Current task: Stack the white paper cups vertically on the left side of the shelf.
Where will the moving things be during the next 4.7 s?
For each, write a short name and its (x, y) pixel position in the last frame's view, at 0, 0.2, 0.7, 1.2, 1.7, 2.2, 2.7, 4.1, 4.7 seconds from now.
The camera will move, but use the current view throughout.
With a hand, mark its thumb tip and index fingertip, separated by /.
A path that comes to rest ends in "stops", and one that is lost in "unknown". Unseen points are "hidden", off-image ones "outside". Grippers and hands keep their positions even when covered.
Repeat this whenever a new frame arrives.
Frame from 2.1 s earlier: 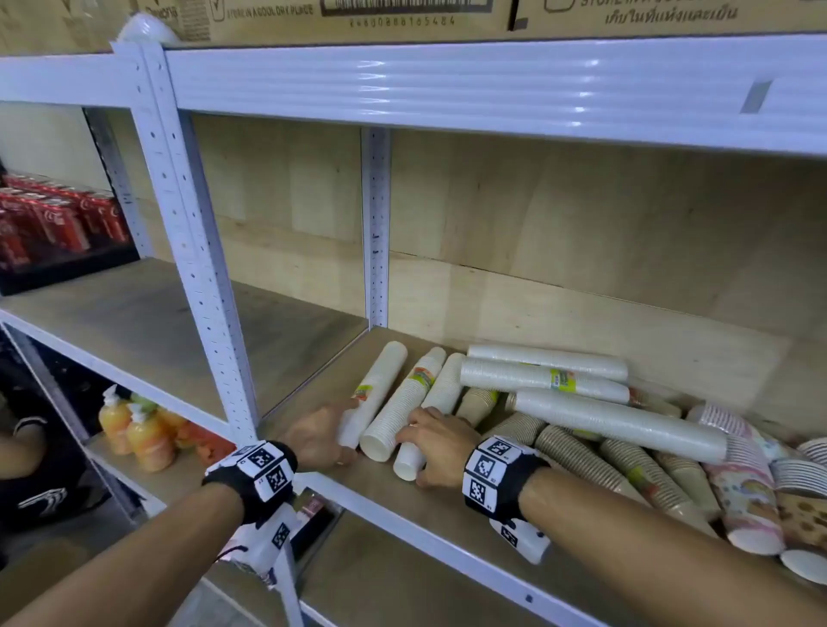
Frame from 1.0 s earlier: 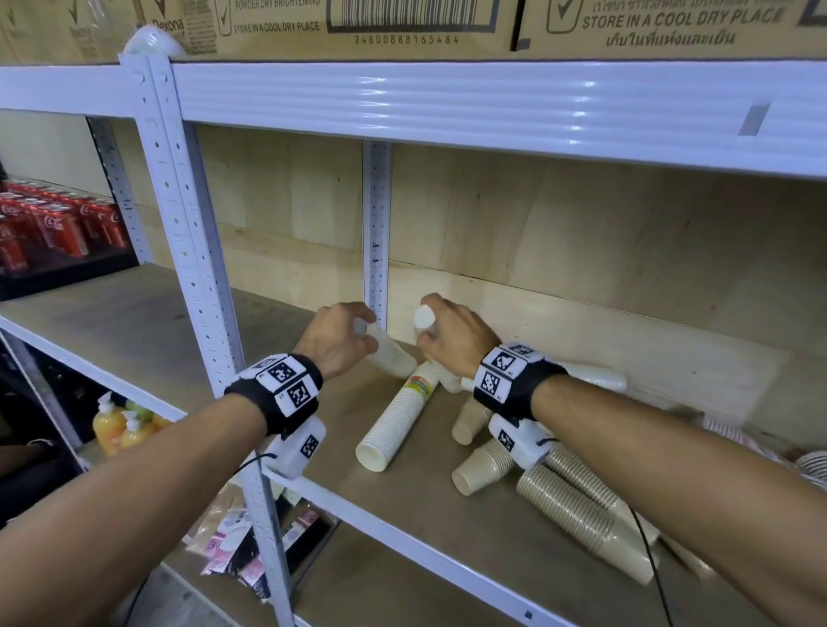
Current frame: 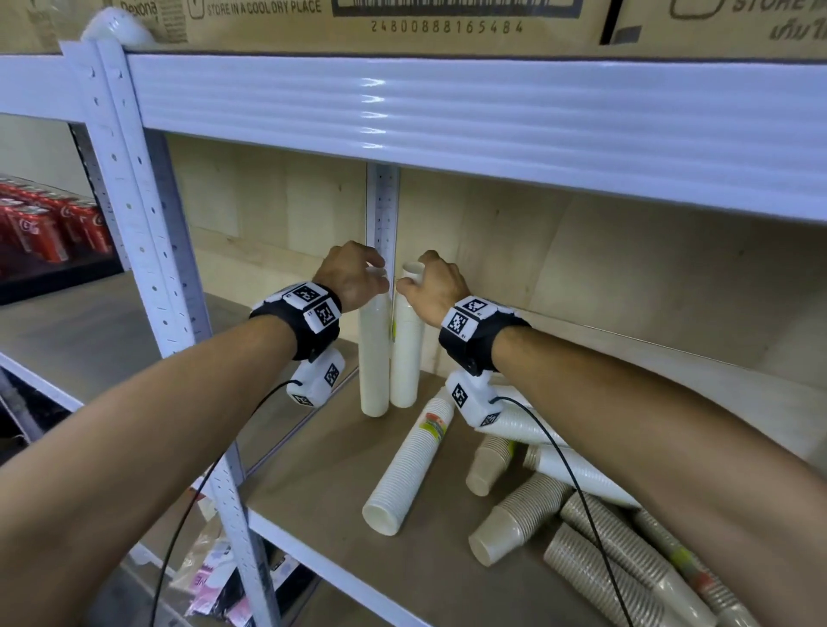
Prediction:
white paper cup stack: (408, 337) (406, 342) (404, 341) (405, 340) (405, 340) (405, 339) (406, 338) (433, 380) (433, 380)
white paper cup stack: (584, 474) (584, 474) (584, 474) (584, 474) (584, 474) (584, 474) (584, 474) (584, 474) (651, 497)
left hand: (387, 281)/(383, 268) (388, 284)/(386, 271) (389, 286)/(390, 268) (394, 286)/(387, 267) (394, 289)/(377, 278) (387, 291)/(374, 284) (387, 293)/(372, 289) (454, 408)/(438, 380) (428, 479)/(413, 417)
right hand: (404, 277)/(417, 266) (400, 288)/(416, 276) (404, 289)/(411, 274) (401, 290)/(411, 267) (399, 291)/(415, 268) (399, 294)/(413, 276) (399, 296)/(410, 285) (528, 431)/(534, 394) (578, 493)/(577, 448)

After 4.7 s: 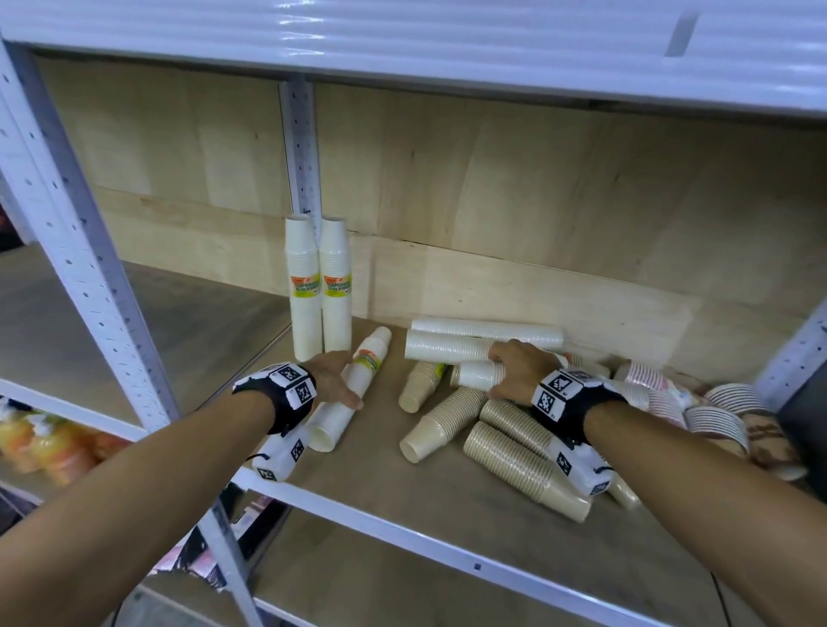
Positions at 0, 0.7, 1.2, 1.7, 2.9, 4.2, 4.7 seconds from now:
white paper cup stack: (350, 389) (349, 385) (353, 301) (307, 269) (304, 321) (303, 321) (297, 315)
white paper cup stack: (543, 385) (539, 377) (457, 298) (355, 294) (339, 321) (336, 319) (331, 312)
left hand: (363, 403)/(348, 354) (355, 397)/(347, 353) (359, 343)/(348, 311) (324, 322)/(299, 283) (307, 262)/(281, 224) (308, 253)/(300, 244) (298, 245)/(291, 236)
right hand: (491, 396)/(492, 361) (491, 376)/(488, 343) (425, 292)/(436, 263) (343, 260)/(359, 246) (320, 254)/(344, 241) (325, 254)/(340, 243) (325, 248)/(331, 235)

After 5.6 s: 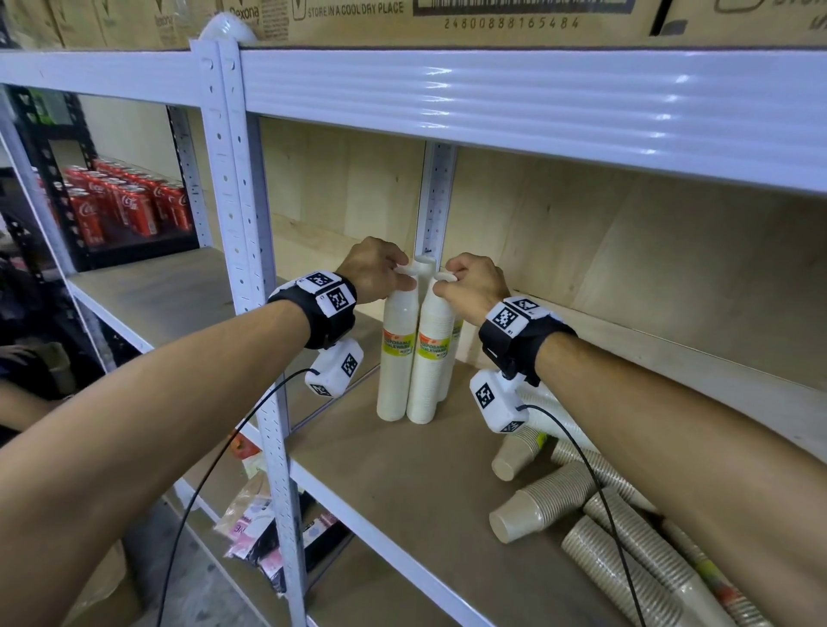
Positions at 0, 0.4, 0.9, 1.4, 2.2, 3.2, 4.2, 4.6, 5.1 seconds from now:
white paper cup stack: (432, 349) (474, 308) stops
white paper cup stack: hidden (603, 434) (603, 434) (603, 434) (604, 439) (547, 362) (428, 365) (422, 378) (429, 388)
white paper cup stack: hidden (615, 410) (615, 410) (615, 410) (616, 409) (645, 349) (468, 365) (459, 379) (463, 387)
left hand: (414, 284)/(406, 265) (459, 243)/(451, 221) (593, 319)/(590, 291) (586, 415)/(590, 384) (546, 432)/(566, 410) (500, 396)/(507, 359) (428, 427)/(428, 374) (425, 440)/(418, 390) (428, 388)/(422, 343)
right hand: (437, 285)/(445, 268) (485, 260)/(500, 242) (639, 325)/(655, 300) (664, 410)/(668, 380) (640, 432)/(637, 415) (678, 410)/(682, 376) (456, 429)/(462, 393) (447, 442)/(455, 406) (456, 404)/(469, 365)

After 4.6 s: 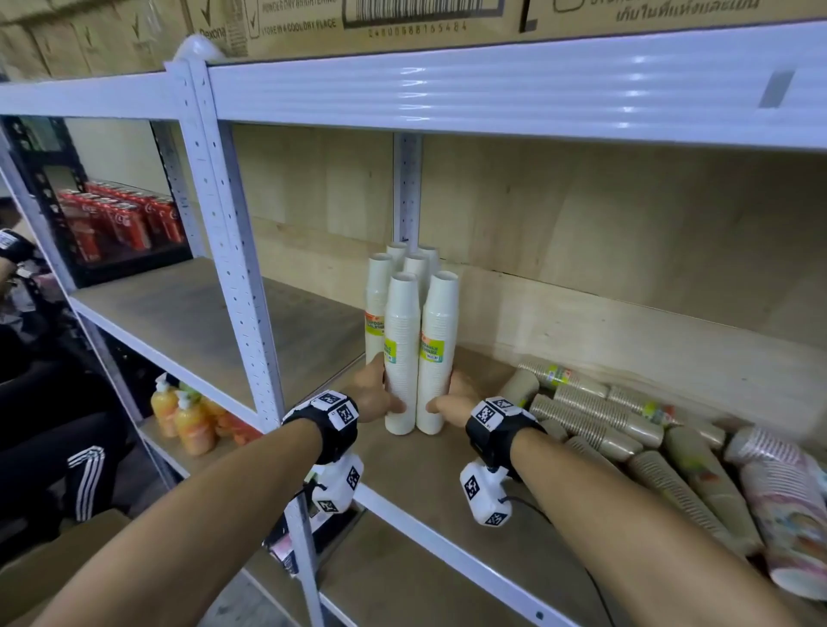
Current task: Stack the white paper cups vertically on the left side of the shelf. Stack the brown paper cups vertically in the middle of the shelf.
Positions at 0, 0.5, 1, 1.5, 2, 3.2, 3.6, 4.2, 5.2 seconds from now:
white paper cup stack: (402, 353) (404, 360) (402, 362) (400, 362) (399, 362) (361, 349) (350, 347) (364, 325) (364, 325)
white paper cup stack: (437, 352) (438, 362) (436, 371) (433, 370) (432, 370) (393, 351) (377, 348) (403, 320) (403, 320)
left hand: (408, 407)/(400, 365) (403, 356)/(397, 319) (416, 301)/(419, 273) (421, 299)/(417, 271) (414, 299)/(420, 276) (374, 288)/(375, 270) (363, 290)/(363, 271) (388, 259)/(385, 237) (533, 374)/(533, 348)
right hand: (429, 408)/(435, 377) (431, 370)/(444, 337) (430, 289)/(439, 277) (424, 292)/(436, 281) (431, 296)/(435, 278) (400, 284)/(394, 265) (388, 290)/(384, 270) (410, 273)/(411, 250) (532, 414)/(534, 378)

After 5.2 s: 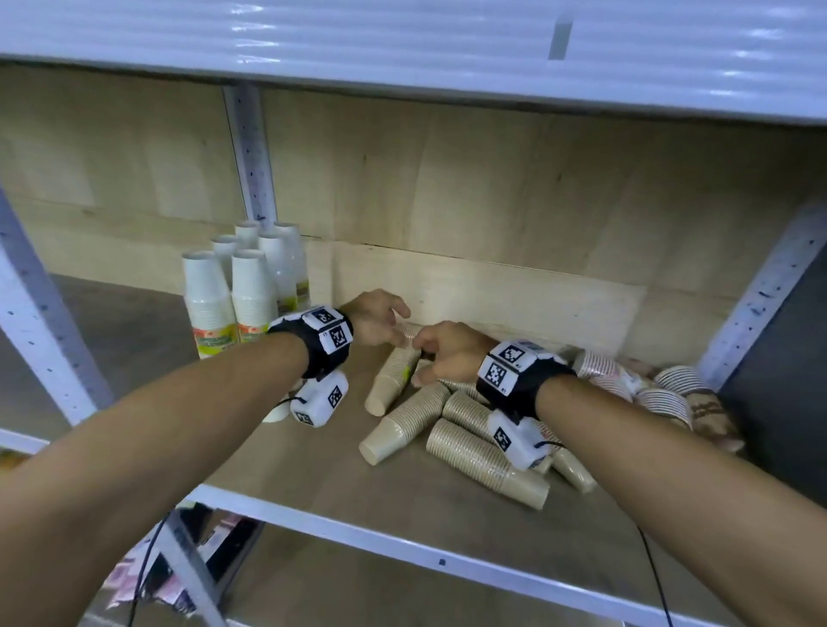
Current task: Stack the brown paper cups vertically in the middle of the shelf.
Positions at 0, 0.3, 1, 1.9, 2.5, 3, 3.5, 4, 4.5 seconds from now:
brown paper cup stack: (393, 379) (393, 379) (385, 370) (346, 362) (347, 371) (347, 371) (349, 372) (345, 338) (349, 328)
brown paper cup stack: (404, 423) (404, 423) (382, 427) (378, 366) (378, 367) (378, 366) (377, 367) (373, 333) (373, 319)
left hand: (410, 342)/(409, 317) (391, 389)/(392, 359) (367, 404)/(375, 371) (358, 322)/(356, 303) (362, 331)/(367, 322) (362, 333)/(369, 323) (362, 334)/(368, 322) (358, 301)/(363, 285) (358, 297)/(361, 284)
right hand: (413, 382)/(412, 346) (399, 430)/(391, 396) (389, 453)/(378, 413) (381, 365)/(383, 337) (384, 361)/(388, 332) (375, 335)/(385, 318) (380, 335)/(383, 323) (380, 311)/(381, 301) (374, 304)/(374, 297)

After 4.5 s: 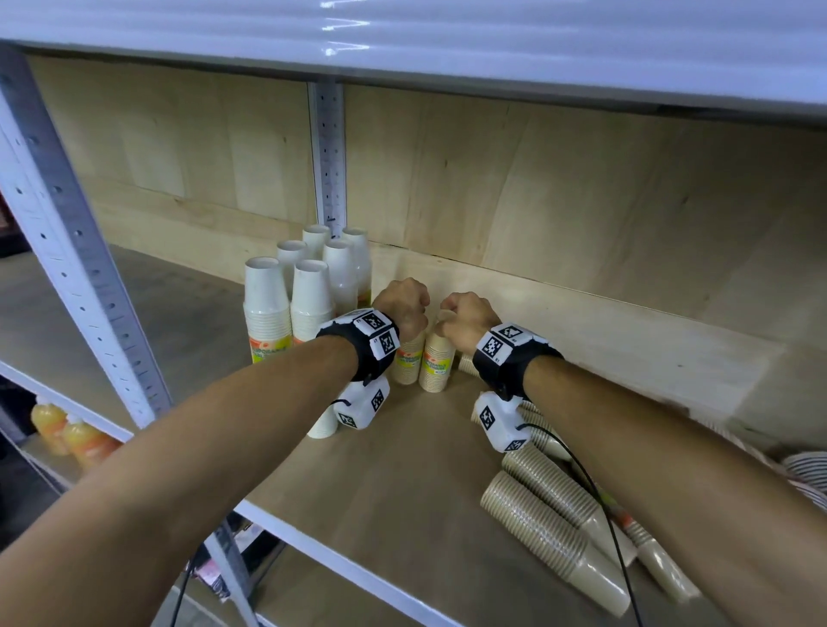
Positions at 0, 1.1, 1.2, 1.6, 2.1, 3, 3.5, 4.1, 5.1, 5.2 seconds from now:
brown paper cup stack: (438, 356) (445, 384) (445, 384) (445, 384) (445, 384) (445, 384) (445, 384) (445, 384) hidden hidden
brown paper cup stack: (554, 542) (554, 542) (554, 542) (554, 542) (554, 546) (518, 510) (513, 425) (508, 430) (514, 439) (514, 438)
brown paper cup stack: (569, 502) (569, 502) (569, 502) (569, 502) (596, 532) (583, 512) (579, 470) (559, 461) stops
left hand: (421, 316)/(426, 301) (517, 337)/(521, 324) (538, 367)/(543, 350) (554, 491)/(568, 465) (549, 556)/(568, 517) (493, 516)/(538, 483) (502, 455)/(521, 400) (508, 454)/(519, 415) (539, 400)/(545, 385) (537, 401)/(548, 387)
right hand: (438, 326)/(438, 317) (518, 383)/(523, 359) (540, 403)/(543, 377) (577, 482)/(581, 454) (603, 535)/(595, 502) (590, 521)/(586, 491) (587, 437)/(580, 409) (558, 422)/(552, 388) (564, 408)/(569, 390) (558, 408)/(580, 399)

